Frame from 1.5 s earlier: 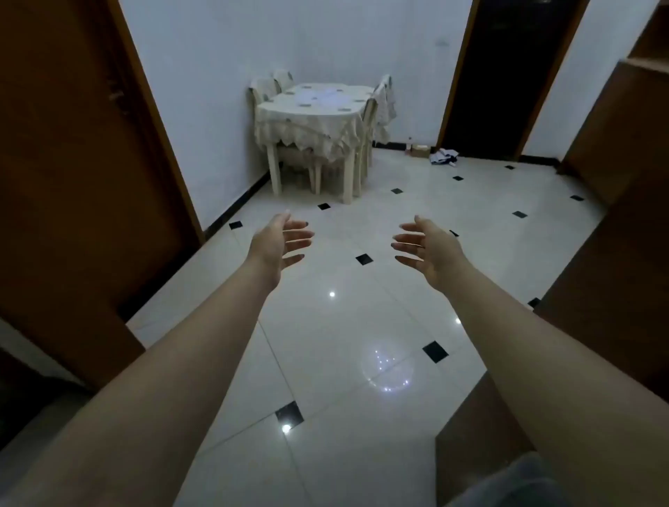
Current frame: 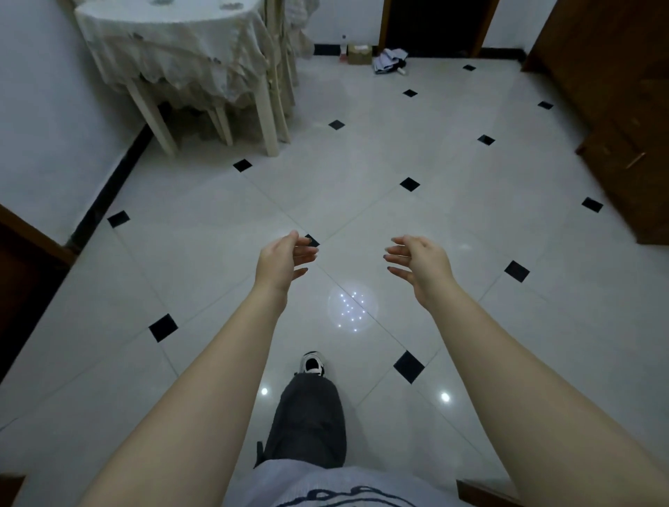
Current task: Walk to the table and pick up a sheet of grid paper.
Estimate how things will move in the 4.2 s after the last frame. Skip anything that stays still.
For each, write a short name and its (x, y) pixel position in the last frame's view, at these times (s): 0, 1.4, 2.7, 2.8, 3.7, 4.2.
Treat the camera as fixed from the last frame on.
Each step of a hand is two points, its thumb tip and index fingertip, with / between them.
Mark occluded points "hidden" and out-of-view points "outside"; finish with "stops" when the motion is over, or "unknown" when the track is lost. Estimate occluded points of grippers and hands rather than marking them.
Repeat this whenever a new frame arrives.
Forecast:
left hand: (295, 236)/(311, 243) (353, 34)/(361, 39) outside outside outside outside
right hand: (403, 244)/(392, 244) (405, 41)/(401, 41) outside outside outside outside

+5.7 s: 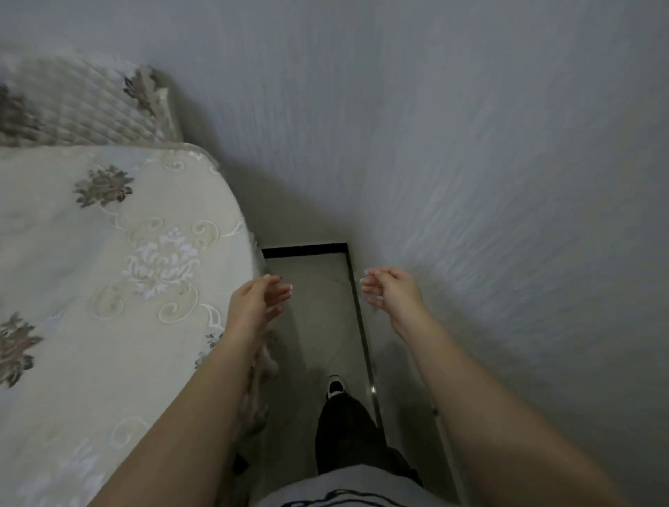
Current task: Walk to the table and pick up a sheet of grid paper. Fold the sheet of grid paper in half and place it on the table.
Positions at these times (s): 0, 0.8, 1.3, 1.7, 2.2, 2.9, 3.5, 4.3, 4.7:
left hand: (270, 279)/(283, 280) (139, 183)/(147, 181) (48, 180)/(58, 177) outside outside outside (7, 272)/(14, 265) (62, 262)/(64, 266) (73, 284)/(59, 275)
right hand: (374, 274)/(366, 275) (214, 141)/(206, 144) (109, 130)/(102, 135) (35, 179)/(31, 183) outside outside (25, 237)/(22, 237) (39, 242)/(45, 246) (27, 212)/(29, 217)

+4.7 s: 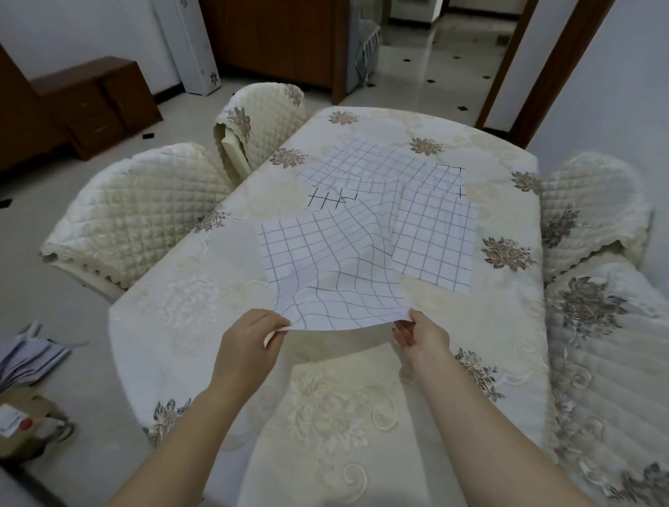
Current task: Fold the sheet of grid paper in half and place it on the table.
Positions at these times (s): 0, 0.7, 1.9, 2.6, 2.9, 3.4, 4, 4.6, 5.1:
white grid paper sheet: (332, 263) (341, 262) (387, 344) (384, 385) (390, 394) (400, 378) (426, 340) (418, 343) (415, 343)
left hand: (279, 333)/(285, 327) (245, 312)/(253, 307) (282, 344)/(285, 345) (275, 427)/(281, 429) (269, 446)/(272, 446) (303, 367)/(299, 374) (363, 267)/(358, 275) (371, 272)/(362, 279) (372, 268)/(362, 278)
right hand: (404, 312)/(403, 312) (439, 320)/(431, 306) (520, 486)/(510, 479) outside outside (515, 494)/(511, 489) (536, 345)/(534, 352) (503, 326)/(504, 334) (499, 318)/(504, 335)

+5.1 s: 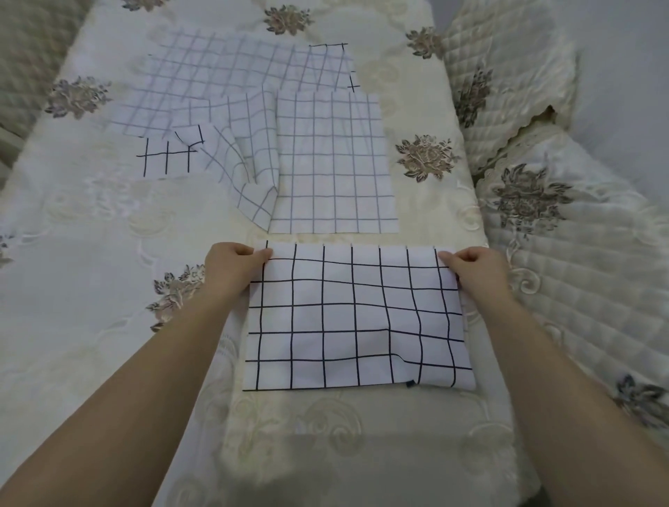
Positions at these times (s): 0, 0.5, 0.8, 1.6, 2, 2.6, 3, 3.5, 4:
white grid paper sheet: (355, 316) (357, 314) (357, 314) (363, 325) (358, 322) (377, 326) (388, 345) (399, 383) (417, 360)
left hand: (270, 247)/(262, 265) (223, 328)/(224, 333) (241, 385)/(239, 392) (257, 397)/(250, 406) (265, 407)/(259, 403) (326, 423)/(319, 419) (328, 417)/(341, 414) (291, 343)/(307, 364) (372, 335)/(350, 341)
right hand: (440, 251)/(450, 269) (488, 332)/(486, 341) (476, 377)/(475, 386) (481, 375)/(477, 380) (475, 375)/(475, 378) (410, 390)/(403, 390) (430, 398)/(424, 396) (477, 415)/(470, 423) (496, 372)/(492, 378)

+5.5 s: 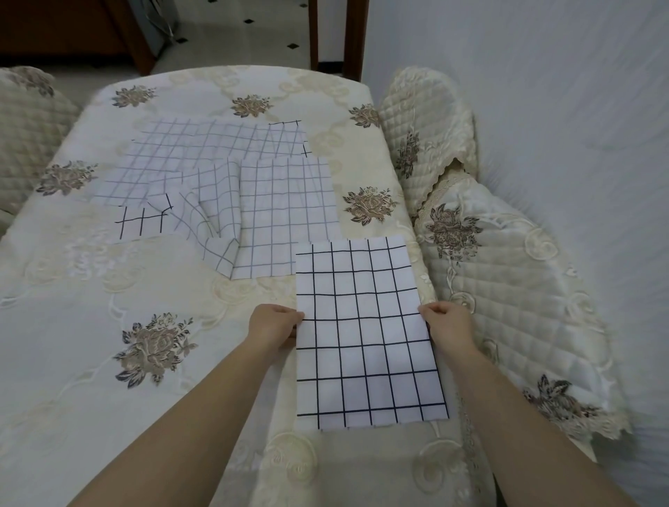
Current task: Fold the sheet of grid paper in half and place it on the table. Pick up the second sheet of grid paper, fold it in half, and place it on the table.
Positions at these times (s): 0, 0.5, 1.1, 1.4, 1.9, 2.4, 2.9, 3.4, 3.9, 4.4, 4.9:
white grid paper sheet: (240, 214) (240, 214) (240, 214) (240, 214) (240, 214) (240, 214) (240, 214) (240, 214) (240, 214) (240, 214) (220, 220)
left hand: (302, 316)/(302, 320) (300, 313)/(299, 323) (238, 344)/(253, 350) (174, 402)/(192, 398) outside outside outside outside (48, 288)/(70, 291) (154, 245)/(182, 259) (158, 249)/(175, 252)
right hand: (417, 307)/(415, 311) (417, 308)/(420, 321) (424, 327)/(411, 334) (348, 354)/(338, 361) (66, 494)/(60, 505) outside outside (17, 409)/(13, 411) (123, 309)/(118, 311) (218, 253)/(216, 262) (187, 272)/(185, 272)

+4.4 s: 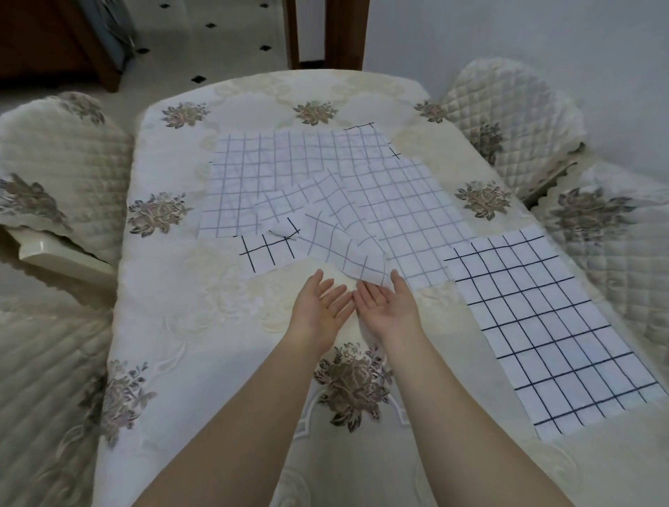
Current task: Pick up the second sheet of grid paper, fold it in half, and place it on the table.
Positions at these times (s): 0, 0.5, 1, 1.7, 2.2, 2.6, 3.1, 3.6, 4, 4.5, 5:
white grid paper sheet: (358, 223) (352, 236) (330, 288) (260, 371) (252, 396) (263, 423) (288, 406) (327, 404) (336, 415) (330, 412) (258, 424)
left hand: (325, 272)/(336, 282) (332, 276)/(337, 276) (272, 350)/(266, 340) (113, 506)/(119, 486) outside outside outside/(375, 504) (266, 501)/(257, 458) outside/(246, 504) outside outside
right hand: (387, 271)/(369, 280) (363, 296)/(356, 296) (333, 373)/(327, 376) (375, 442)/(380, 431) (419, 474)/(414, 477) (365, 479)/(361, 503) (356, 487)/outside (404, 499)/outside outside outside (329, 506)/(327, 506)

